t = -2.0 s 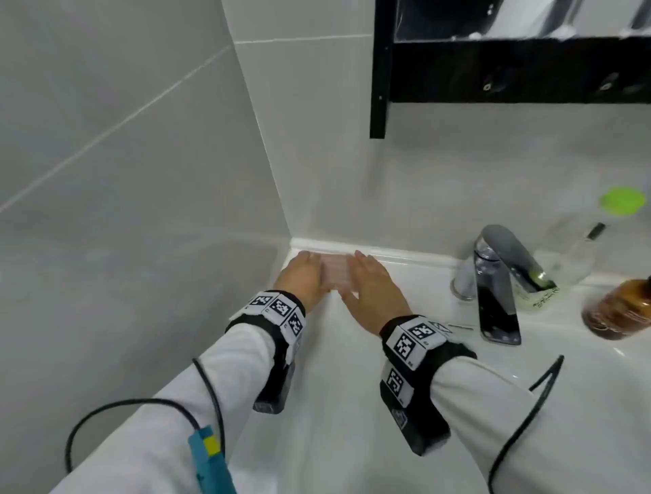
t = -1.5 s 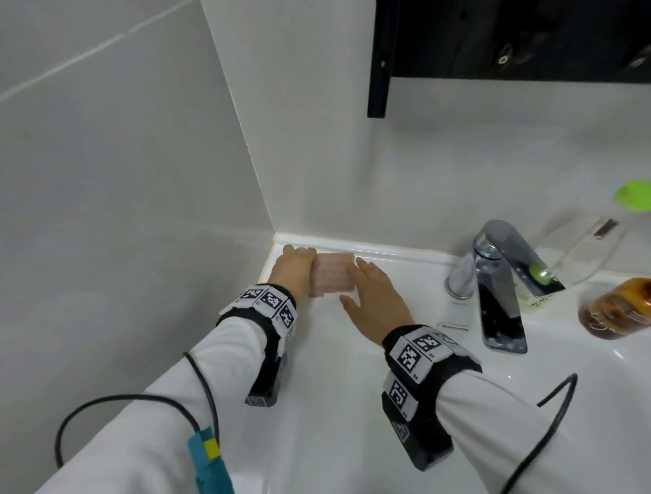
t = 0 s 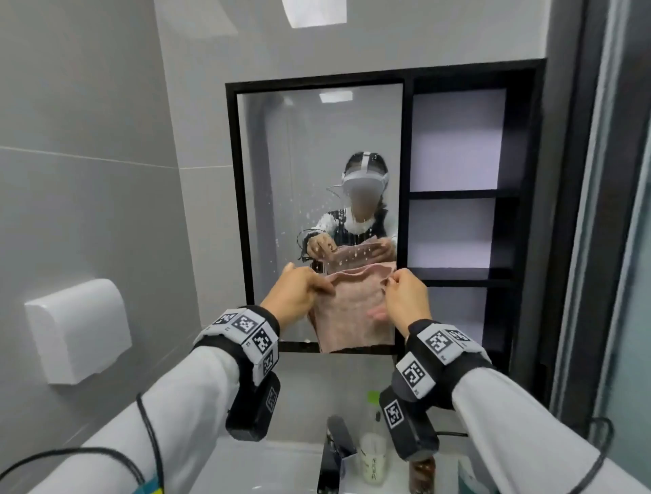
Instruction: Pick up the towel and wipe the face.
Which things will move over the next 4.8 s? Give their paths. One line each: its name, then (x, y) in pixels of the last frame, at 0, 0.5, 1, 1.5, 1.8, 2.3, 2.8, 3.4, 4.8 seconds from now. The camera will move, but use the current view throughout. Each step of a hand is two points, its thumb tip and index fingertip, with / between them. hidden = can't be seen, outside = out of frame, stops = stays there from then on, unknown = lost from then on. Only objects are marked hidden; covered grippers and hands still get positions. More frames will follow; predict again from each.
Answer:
pink towel: (353, 307) (340, 236) (370, 136) (362, 128) (360, 111) (298, 144) (263, 127) (250, 129) (291, 219)
left hand: (304, 282)/(333, 284) (313, 218)/(334, 188) (335, 170)/(342, 119) (290, 139)/(277, 105) (274, 145)/(263, 112) (258, 148)/(232, 122) (246, 150)/(230, 127) (236, 157)/(237, 155) (246, 193)/(241, 194)
right hand: (393, 278)/(385, 280) (368, 222)/(356, 210) (344, 144)/(362, 111) (332, 156)/(338, 118) (338, 120)/(345, 83) (286, 172)/(278, 131) (257, 153)/(238, 125) (244, 152)/(233, 123) (284, 240)/(263, 219)

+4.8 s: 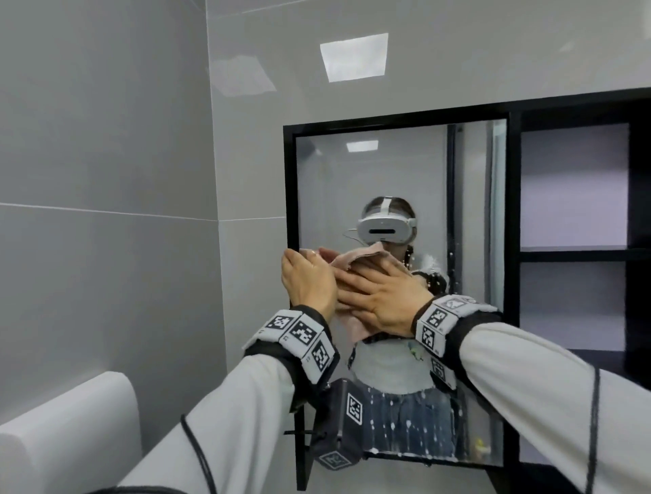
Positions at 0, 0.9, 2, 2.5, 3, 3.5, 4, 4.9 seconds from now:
pink towel: (362, 285) (418, 262) (410, 302) (352, 308) (325, 292) (350, 321) (395, 361) (449, 362)
left hand: (302, 251)/(293, 251) (317, 268)/(283, 261) (318, 301)/(284, 280) (295, 298)/(289, 288) (289, 306)/(293, 299) (302, 316)/(287, 305) (308, 320)/(285, 311) (310, 325)/(286, 319)
right hand: (348, 311)/(324, 284) (410, 278)/(392, 246) (399, 322)/(385, 286) (348, 325)/(328, 294) (316, 324)/(302, 293) (339, 350)/(320, 320) (393, 388)/(370, 354) (445, 384)/(425, 348)

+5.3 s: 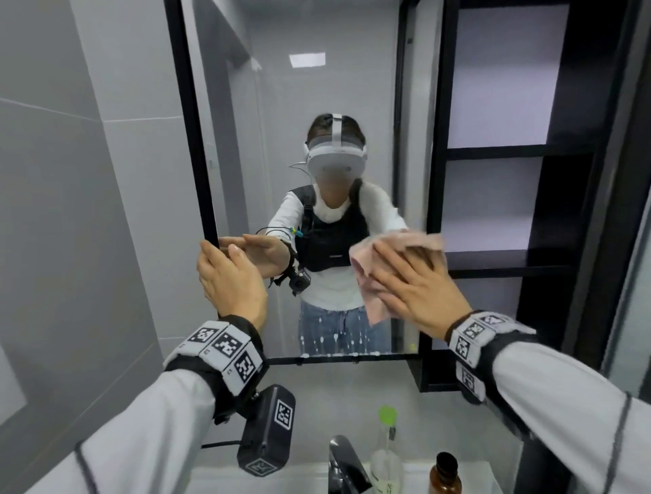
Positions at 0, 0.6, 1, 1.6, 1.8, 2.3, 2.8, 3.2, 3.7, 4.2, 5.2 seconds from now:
pink towel: (391, 271) (332, 258) (289, 278) (237, 242) (252, 300) (279, 341) (290, 317) (299, 229) (326, 208) (370, 216) (327, 329)
left hand: (227, 247)/(199, 240) (221, 265)/(205, 259) (205, 279)/(213, 271) (189, 284)/(213, 278) (182, 292)/(214, 286) (208, 298)/(214, 291) (228, 288)/(207, 281) (234, 285)/(209, 280) (238, 283)/(208, 284) (238, 287)/(208, 286) (204, 320)/(224, 317)
right hand: (380, 286)/(367, 251) (319, 274)/(311, 243) (288, 299)/(264, 273) (242, 269)/(214, 243) (256, 339)/(225, 316) (290, 384)/(259, 374) (306, 370)/(281, 360) (306, 258)/(273, 245) (331, 241)/(304, 215) (373, 242)/(351, 212) (323, 362)/(306, 325)

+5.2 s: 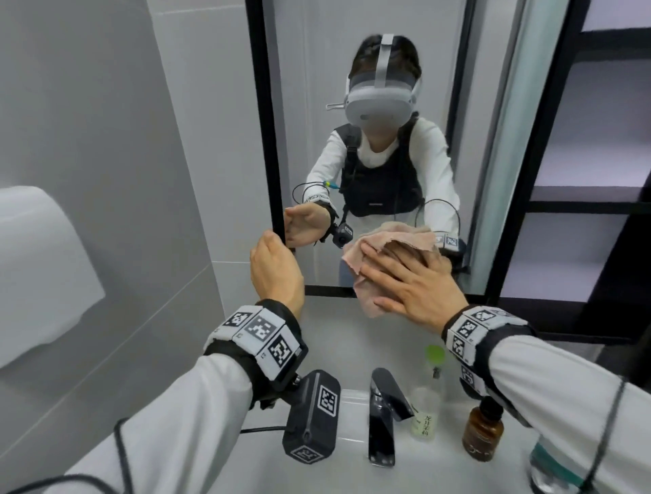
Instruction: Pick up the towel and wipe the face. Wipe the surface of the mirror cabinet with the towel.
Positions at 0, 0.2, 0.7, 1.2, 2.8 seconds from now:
pink towel: (387, 261) (322, 249) (341, 247) (438, 265) (648, 224)
left hand: (263, 238)/(280, 238) (260, 236)/(280, 237) (283, 238)/(270, 226) (299, 256)/(276, 249) (495, 235)/(471, 225)
right hand: (379, 293)/(364, 255) (328, 283)/(305, 261) (363, 290)/(326, 275) (466, 291)/(424, 279) outside/(642, 204)

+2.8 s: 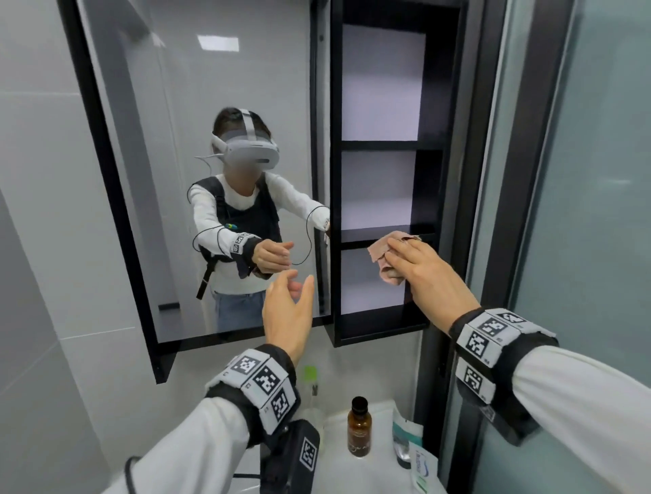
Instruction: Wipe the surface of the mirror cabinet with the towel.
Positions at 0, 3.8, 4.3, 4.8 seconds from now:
pink towel: (388, 255) hidden hidden (382, 135)

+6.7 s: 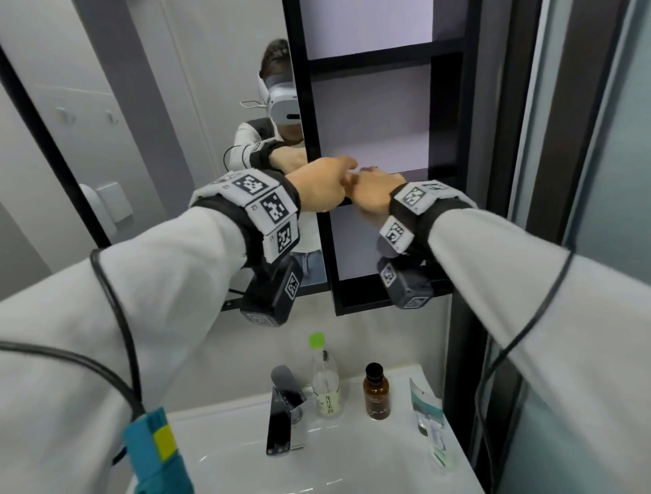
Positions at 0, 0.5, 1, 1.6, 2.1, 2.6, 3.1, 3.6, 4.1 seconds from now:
pink towel: (366, 173) (385, 178) (397, 172) (369, 172) (373, 171) (408, 213) (407, 275) (385, 279) (393, 285)
left hand: (337, 183)/(349, 162) (334, 194)/(351, 184) (339, 189)/(344, 190) (344, 195)/(343, 194) (345, 191)/(345, 194) (347, 200)/(348, 203) (354, 277)/(367, 252) (358, 290)/(365, 282) (355, 305)/(363, 293)
right hand: (348, 191)/(340, 194) (371, 178)/(373, 194) (375, 175)/(388, 183) (348, 191)/(337, 188) (348, 194)/(334, 201) (404, 200)/(391, 209) (401, 271)/(388, 269) (374, 290)/(369, 278) (383, 295)/(367, 277)

